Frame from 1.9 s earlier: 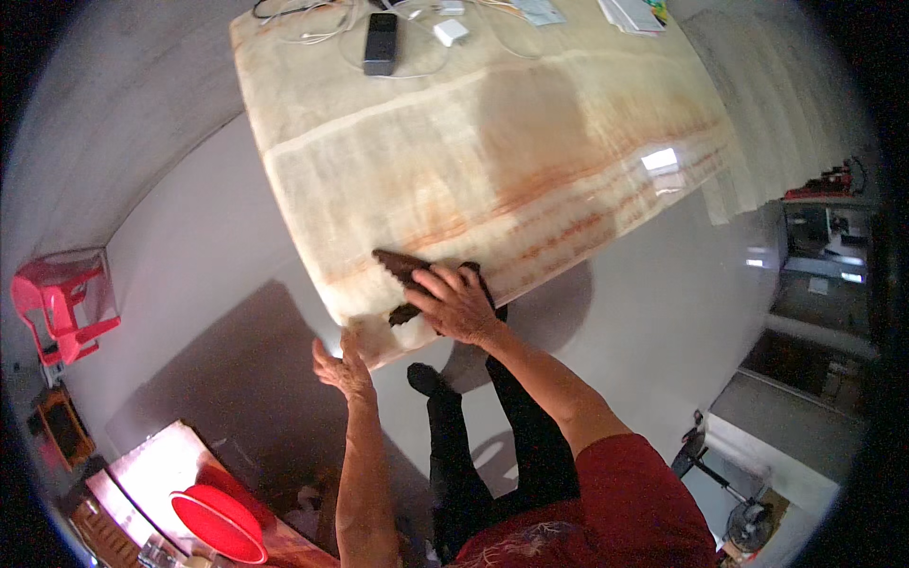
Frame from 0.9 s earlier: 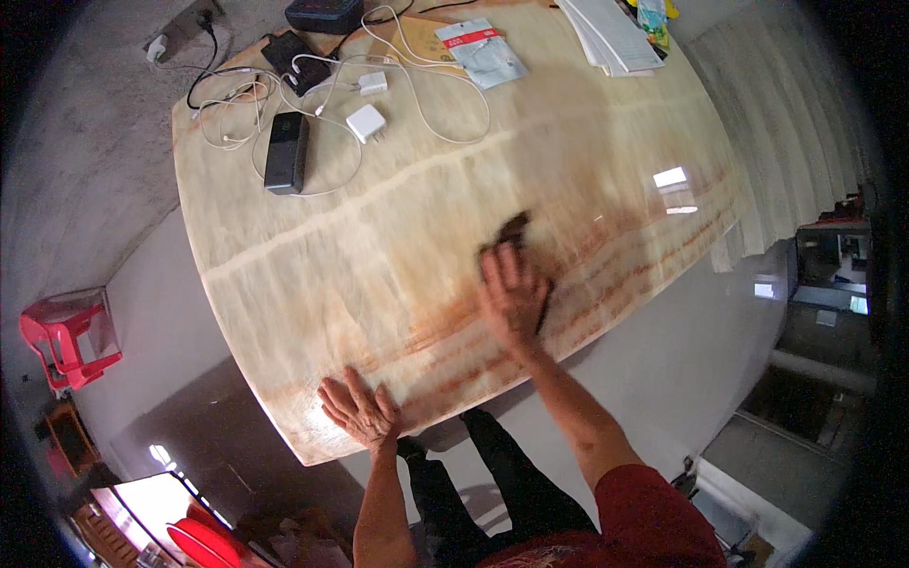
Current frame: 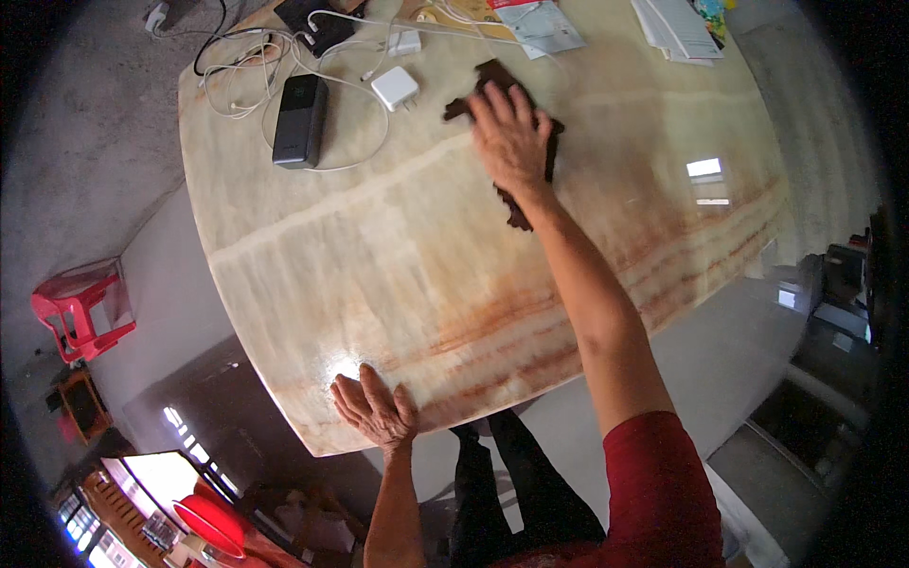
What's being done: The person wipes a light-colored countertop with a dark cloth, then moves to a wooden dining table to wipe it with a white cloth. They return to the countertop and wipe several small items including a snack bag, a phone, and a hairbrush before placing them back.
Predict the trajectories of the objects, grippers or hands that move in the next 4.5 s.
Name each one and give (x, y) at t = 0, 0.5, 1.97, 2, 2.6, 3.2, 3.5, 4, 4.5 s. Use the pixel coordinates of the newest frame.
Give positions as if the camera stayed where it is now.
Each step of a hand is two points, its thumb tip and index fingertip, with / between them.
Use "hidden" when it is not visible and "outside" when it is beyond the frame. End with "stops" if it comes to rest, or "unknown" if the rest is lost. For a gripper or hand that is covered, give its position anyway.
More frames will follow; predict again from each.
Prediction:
dark brown cloth: (507, 136) (529, 250) (419, 213) (410, 229) (462, 389) (348, 427) (429, 394) (602, 299) (656, 210)
left hand: (400, 386)/(363, 369) (395, 389)/(360, 372) (400, 386)/(368, 367) (399, 385)/(368, 366) (372, 410)/(332, 392) (298, 445)/(310, 433) (333, 423)/(306, 420) (418, 379)/(390, 366) (487, 265)/(446, 246)
right hand: (478, 126)/(477, 100) (515, 263)/(496, 238) (403, 239)/(392, 208) (398, 258)/(385, 228) (466, 420)/(438, 423) (352, 450)/(335, 449) (432, 416)/(411, 411) (588, 311)/(593, 283) (645, 206)/(648, 177)

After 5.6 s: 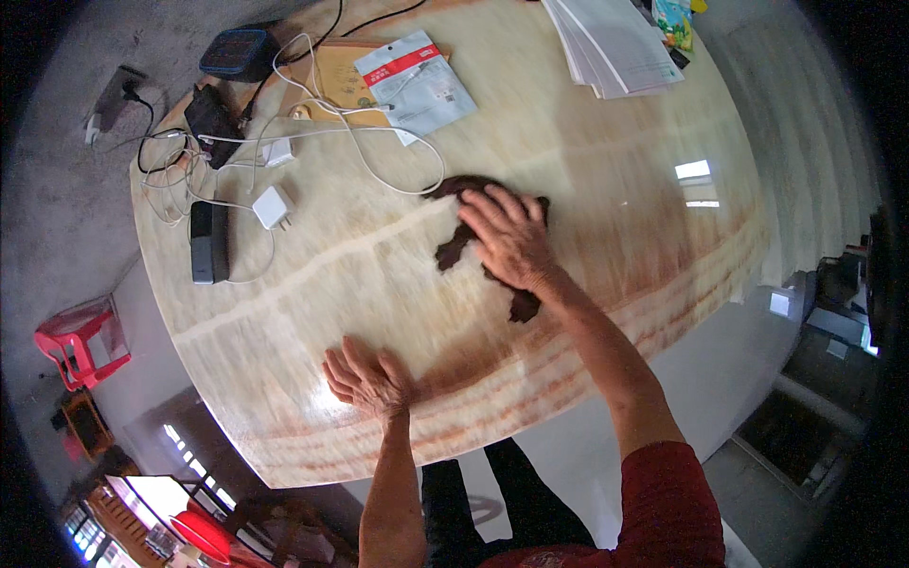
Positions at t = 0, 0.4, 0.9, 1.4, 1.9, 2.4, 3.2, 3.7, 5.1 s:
dark brown cloth: (493, 231) (513, 173) (480, 323) (555, 278) (536, 141) (558, 155) (622, 173) (611, 228) (724, 261)
left hand: (385, 350)/(344, 342) (387, 351)/(345, 342) (381, 349)/(340, 338) (385, 348)/(344, 338) (377, 354)/(338, 347) (368, 355)/(334, 345) (539, 300)/(519, 274) stops
right hand: (478, 242)/(468, 210) (486, 168)/(490, 138) (472, 364)/(457, 338) (538, 290)/(532, 255) (513, 143)/(502, 114) (541, 166)/(538, 133) (610, 172)/(614, 145) (591, 244)/(597, 208) (718, 255)/(732, 245)

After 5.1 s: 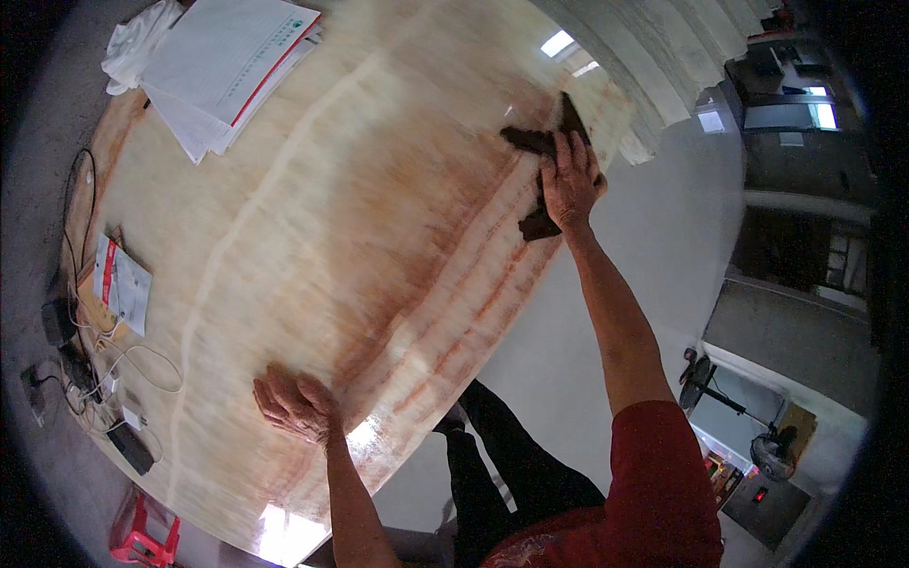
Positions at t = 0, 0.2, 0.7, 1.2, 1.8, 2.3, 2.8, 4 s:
dark brown cloth: (558, 163) (565, 193) (404, 365) (449, 253) (313, 222) (364, 403) (500, 248) (556, 119)
left hand: (300, 377)/(271, 368) (301, 374)/(270, 365) (296, 371)/(265, 363) (302, 376)/(270, 370) (311, 378)/(271, 371) (313, 414)/(271, 407) (394, 399)/(366, 389) (499, 257)/(482, 230)
right hand: (544, 162)/(560, 135) (554, 181)/(577, 164) (387, 406)/(381, 379) (439, 269)/(430, 227) (287, 261)/(276, 220) (377, 438)/(354, 429) (488, 265)/(485, 238) (534, 137)/(537, 108)

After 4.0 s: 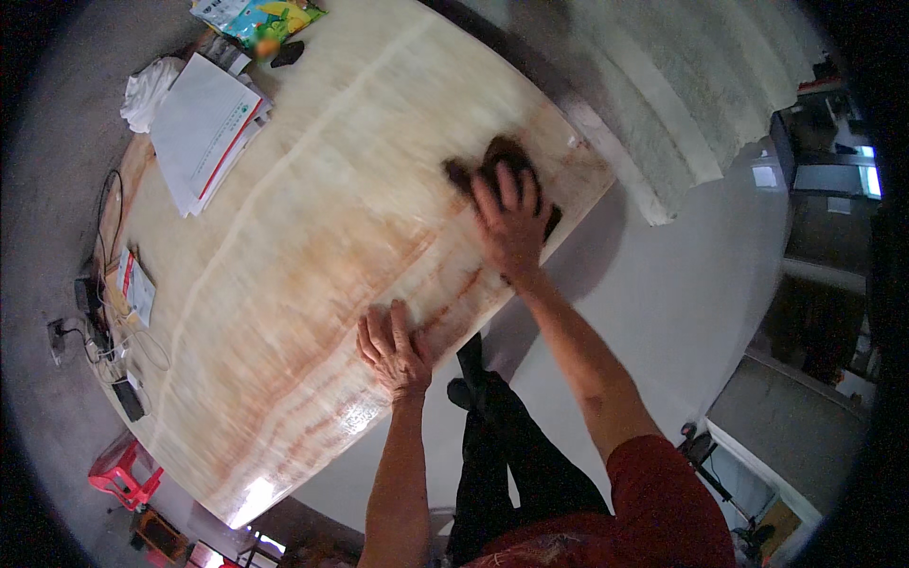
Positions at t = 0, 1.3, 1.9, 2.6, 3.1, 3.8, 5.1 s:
dark brown cloth: (504, 192) (449, 53) (390, 226) (373, 70) (485, 73) (551, 206) (445, 306)
left hand: (417, 330)/(399, 305) (423, 342)/(404, 318) (422, 337)/(404, 313) (426, 343)/(405, 325) (421, 337)/(399, 317) (419, 325)/(395, 304) (455, 408)/(449, 403)
right hand: (478, 211)/(480, 180) (429, 52)/(421, 30) (391, 281)/(363, 263) (354, 73)/(340, 57) (472, 70)/(466, 43) (526, 233)/(534, 201) (470, 331)/(436, 331)

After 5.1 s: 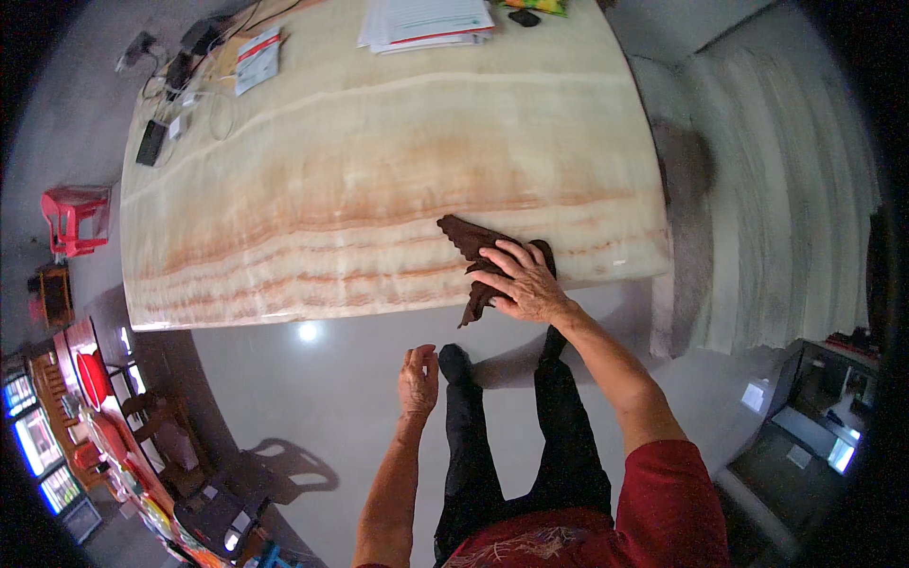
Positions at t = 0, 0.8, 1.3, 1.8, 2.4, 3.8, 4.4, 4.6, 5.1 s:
dark brown cloth: (497, 264) (641, 248) (628, 220) (619, 226) (620, 138) (617, 158) (588, 195) (586, 135) (577, 164)
left hand: (433, 355)/(430, 348) (609, 260)/(607, 250) (610, 281)/(620, 270) (579, 317)/(584, 300) (605, 174)/(599, 150) (597, 116)/(575, 96) (594, 117)/(564, 101) (602, 120)/(570, 105) (607, 120)/(576, 103)
right hand: (498, 298)/(478, 276) (665, 250)/(668, 231) (657, 208)/(663, 195) (596, 242)/(604, 206) (602, 143)/(601, 114) (614, 133)/(605, 129) (581, 186)/(575, 174) (574, 117)/(573, 104) (563, 143)/(570, 137)

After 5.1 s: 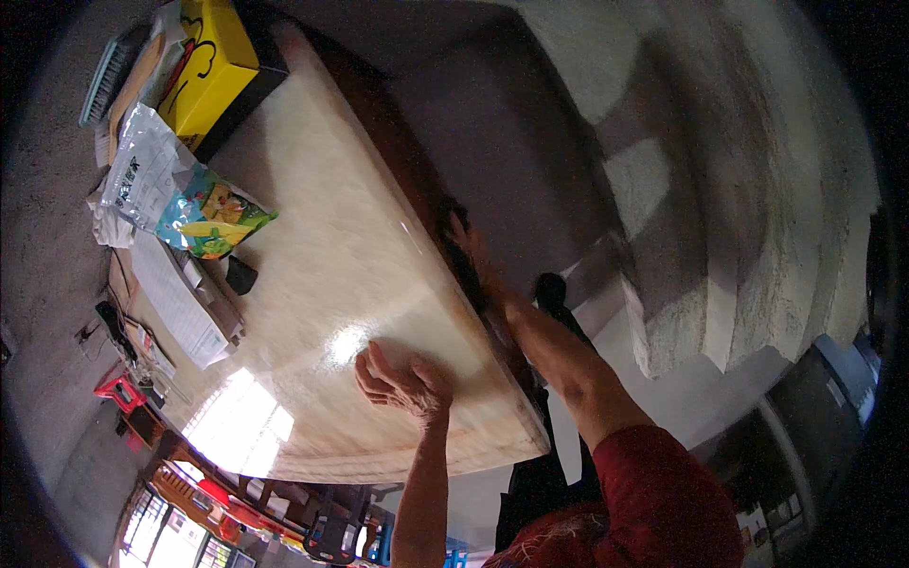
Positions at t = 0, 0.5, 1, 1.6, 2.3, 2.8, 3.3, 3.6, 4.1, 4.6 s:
dark brown cloth: (462, 256) (514, 361) (530, 392) (484, 429) (302, 333) (322, 410) (423, 449) (358, 452) (444, 397) (515, 435)
left hand: (412, 357)/(366, 347) (400, 345)/(355, 338) (440, 404)/(408, 395) (438, 424)/(402, 416) (456, 423)/(421, 416) (449, 426)/(408, 426) (435, 469)/(425, 467) (467, 478)/(463, 477) (491, 480)/(487, 478) (525, 469)/(518, 468)
right hand: (435, 235)/(445, 212) (518, 332)/(505, 323) (526, 378)/(516, 373) (481, 449)/(469, 446) (300, 342)/(278, 330) (346, 414)/(326, 424) (439, 452)/(435, 457) (376, 451)/(373, 456) (459, 402)/(455, 402) (544, 432)/(539, 434)

